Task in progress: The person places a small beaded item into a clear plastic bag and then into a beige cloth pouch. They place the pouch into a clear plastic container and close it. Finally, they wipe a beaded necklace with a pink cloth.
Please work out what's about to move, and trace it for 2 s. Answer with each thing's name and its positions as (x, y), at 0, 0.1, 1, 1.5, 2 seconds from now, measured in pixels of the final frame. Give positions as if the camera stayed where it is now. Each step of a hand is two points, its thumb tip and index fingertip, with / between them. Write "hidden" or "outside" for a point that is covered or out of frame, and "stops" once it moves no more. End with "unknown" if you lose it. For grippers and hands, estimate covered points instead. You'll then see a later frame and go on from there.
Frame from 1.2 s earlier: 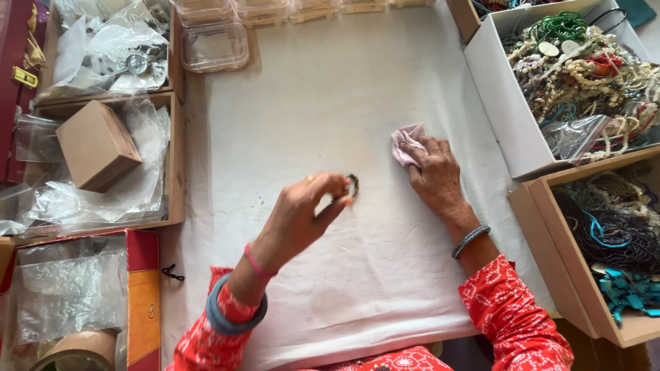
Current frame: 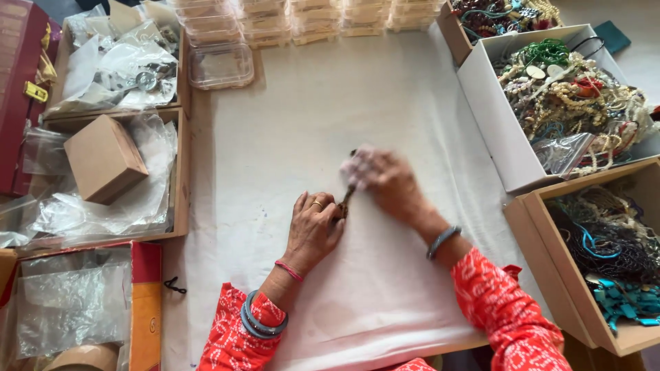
pink cloth: (357, 168) (383, 147) (427, 157) (426, 155) (387, 167)
dark beaded necklace: (349, 193) (358, 180) (353, 181) (371, 194) (359, 196)
left hand: (342, 222)/(338, 214) (341, 221)/(337, 215) (370, 168)/(367, 165) (368, 217)/(369, 191) (348, 239)/(350, 232)
right hand: (363, 179)/(354, 166) (379, 159)/(374, 145) (431, 175)/(425, 156) (431, 174)/(424, 154) (387, 191)/(377, 178)

